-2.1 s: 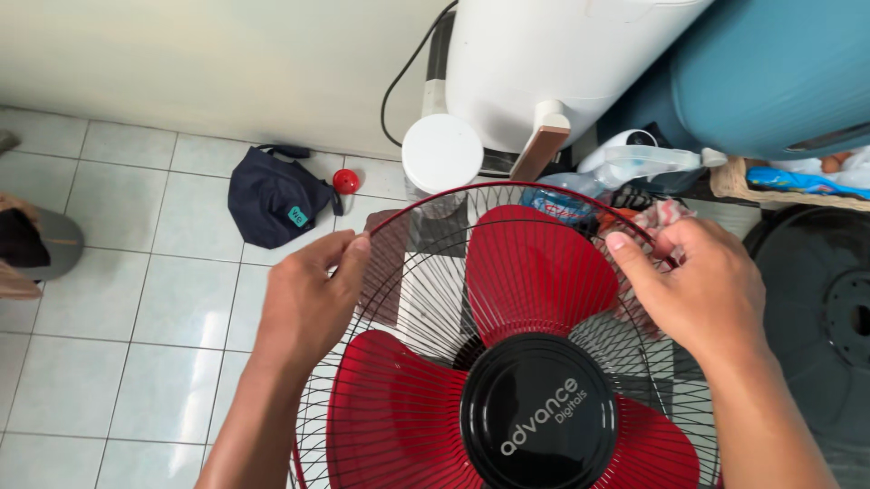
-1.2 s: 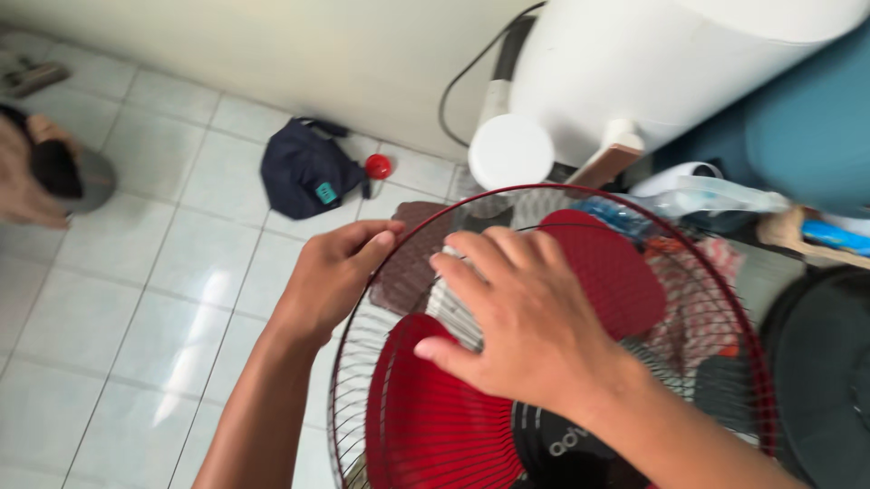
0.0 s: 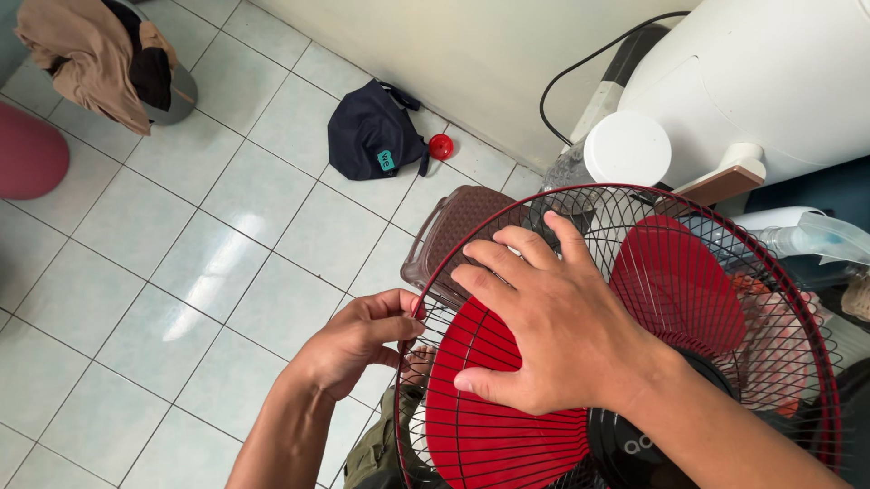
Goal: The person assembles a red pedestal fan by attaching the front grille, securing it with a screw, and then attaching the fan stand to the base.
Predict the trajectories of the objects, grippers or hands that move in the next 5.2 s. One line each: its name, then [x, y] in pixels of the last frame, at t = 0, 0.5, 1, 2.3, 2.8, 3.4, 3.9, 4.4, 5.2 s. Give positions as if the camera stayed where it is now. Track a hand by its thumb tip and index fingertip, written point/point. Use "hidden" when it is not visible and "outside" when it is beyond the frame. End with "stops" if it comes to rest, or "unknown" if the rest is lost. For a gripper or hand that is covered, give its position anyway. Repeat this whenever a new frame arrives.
left hand: [417, 325]/[421, 317] [424, 327]/[422, 317] [405, 349]/[425, 316] [416, 349]/[420, 303] [405, 348]/[410, 301] [406, 349]/[404, 301] [419, 363]/[407, 308] [401, 394]/[416, 373] [413, 415]/[416, 385]
right hand: [463, 382]/[467, 270] [466, 383]/[479, 288] [473, 380]/[487, 290] [487, 391]/[502, 297] [482, 391]/[493, 297] [485, 385]/[493, 296] [483, 380]/[495, 291] [483, 373]/[494, 282] [483, 364]/[497, 277]

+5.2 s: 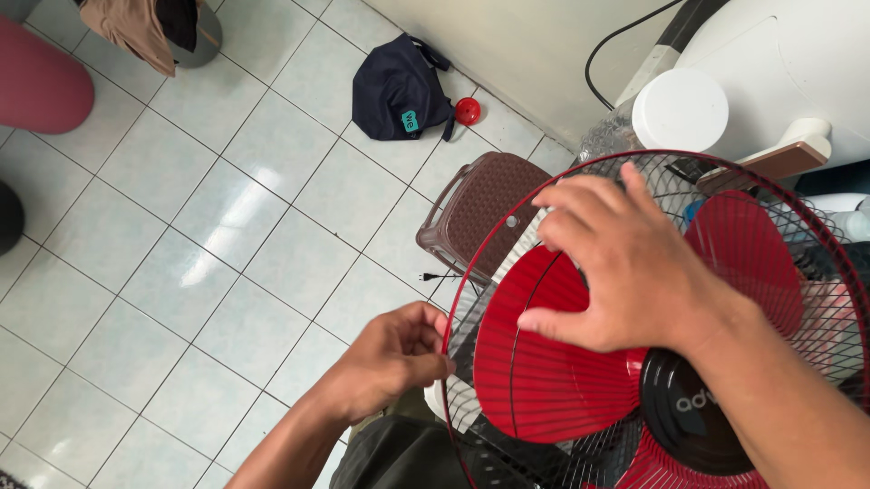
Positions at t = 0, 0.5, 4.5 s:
red fan head with wire grille: [682, 378] [685, 386] [624, 367]
left hand: [450, 370]/[453, 342] [450, 443]/[448, 415] [446, 433]/[437, 419]
right hand: [531, 322]/[552, 234] [534, 316]/[560, 233] outside/[854, 367]

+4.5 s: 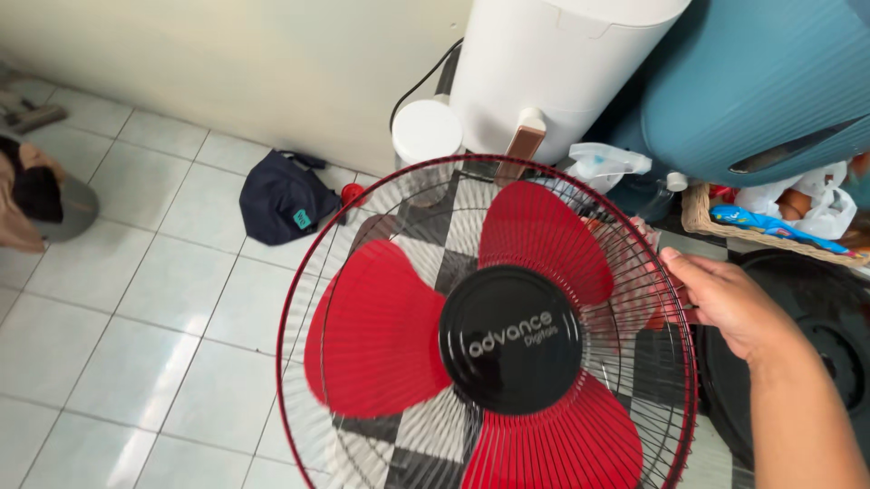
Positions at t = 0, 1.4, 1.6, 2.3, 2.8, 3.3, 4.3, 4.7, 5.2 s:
red fan head with wire grille: [506, 340] [510, 333] [520, 335] [514, 336] [508, 336] [507, 332] [507, 327] [511, 326] [501, 319]
left hand: [387, 475]/[378, 465] outside outside outside outside outside outside outside outside/[409, 477]
right hand: [671, 256]/[654, 266] outside/[664, 433] outside/[669, 445] outside/[648, 453] outside/[630, 475] outside/[612, 482] outside/[615, 473] outside/[621, 475] outside/[619, 464]

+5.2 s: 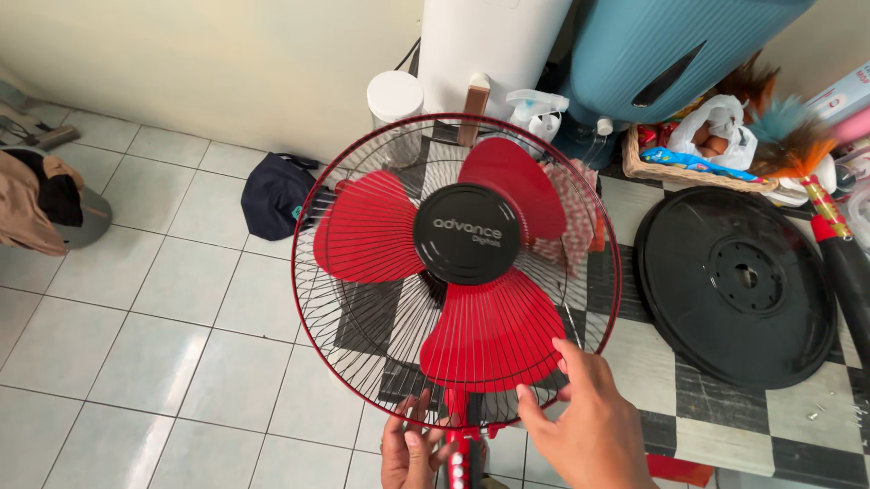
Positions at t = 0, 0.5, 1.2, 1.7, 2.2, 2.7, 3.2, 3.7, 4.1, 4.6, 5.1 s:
red fan head with wire grille: [465, 246] [464, 247] [463, 241] [469, 241] [472, 248] [476, 235] [471, 244] [468, 234] [465, 239] [470, 234] [472, 227]
screwdriver with black and red handle: [574, 331] [574, 331] [574, 331] [574, 331] [574, 331] [574, 331] [574, 331] [574, 331] [624, 399] outside outside
left hand: [410, 430]/[407, 401] [402, 420]/[407, 407] [436, 423]/[397, 394] [466, 429]/[471, 433] [365, 426]/[366, 419] [481, 468]/[448, 447] [476, 478]/[474, 467] [471, 470]/[451, 451] [436, 455]/[440, 443] [479, 429]/[471, 417] [477, 419]/[477, 414]
right hand: [519, 386]/[559, 332] [525, 397]/[557, 335] [533, 396]/[561, 359] [499, 427]/[488, 439] [604, 384]/[625, 370] [500, 402]/[570, 326] [490, 397]/[545, 320] [602, 382]/[622, 359] [607, 389]/[614, 378] [674, 463]/[666, 438] [637, 438]/[630, 418]

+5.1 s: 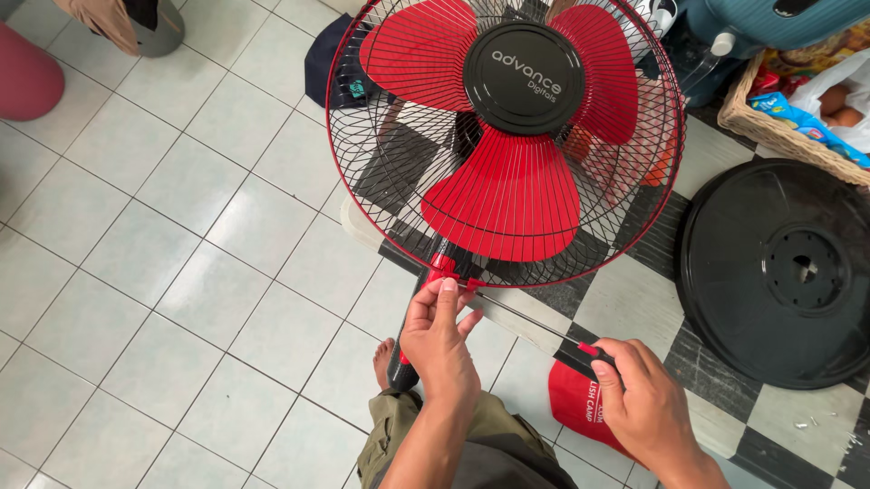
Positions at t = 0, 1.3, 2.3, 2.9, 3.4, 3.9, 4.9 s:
screwdriver with black and red handle: [582, 346] [588, 330] [585, 320] [582, 322] [578, 321] [580, 314] [572, 315]
left hand: [447, 284]/[450, 283] [454, 282]/[455, 284] [449, 281]/[452, 282] [446, 277]/[448, 279] [444, 278]/[447, 282] [438, 280]/[436, 276] [430, 275]/[430, 273]
right hand: [598, 362]/[599, 344] [608, 346]/[606, 329] [613, 341]/[612, 331] [614, 342]/[608, 338] [599, 337]/[593, 331] [588, 326]/[592, 315] [583, 330]/[582, 313]

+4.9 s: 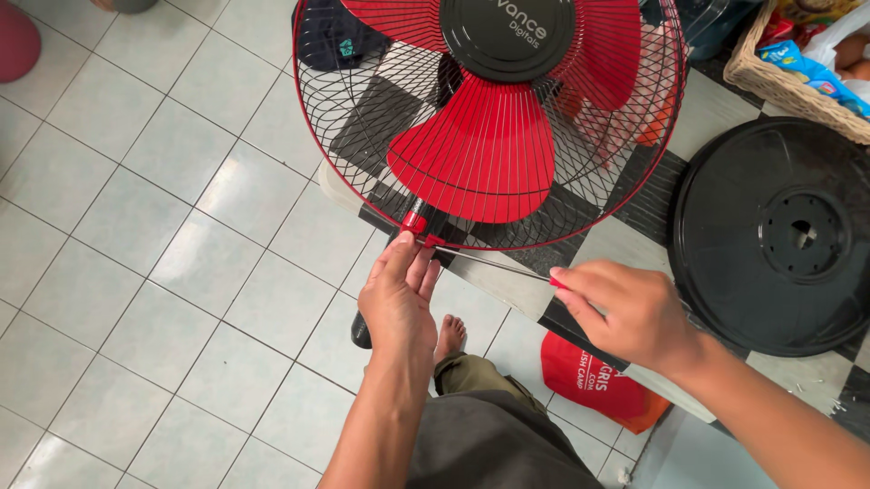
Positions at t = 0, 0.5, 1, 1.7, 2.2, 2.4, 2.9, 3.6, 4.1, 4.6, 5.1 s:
screwdriver with black and red handle: [549, 280] [552, 287] [548, 291] [550, 289] [553, 293] [556, 291] [559, 290] [558, 293] [557, 297] [556, 295] [556, 285]
left hand: [404, 239]/[406, 237] [400, 238]/[405, 237] [409, 238]/[412, 240] [406, 237]/[410, 246] [413, 238]/[416, 246] stops
right hand: [566, 296]/[565, 278] [564, 302]/[565, 284] [565, 306]/[557, 296] [568, 298]/[564, 293] [569, 299]/[568, 295] [572, 308]/[571, 295] [574, 298]/[571, 298] [573, 291]/[568, 295] [565, 301]/[564, 306] [565, 302]/[563, 301] [571, 296]/[569, 283]

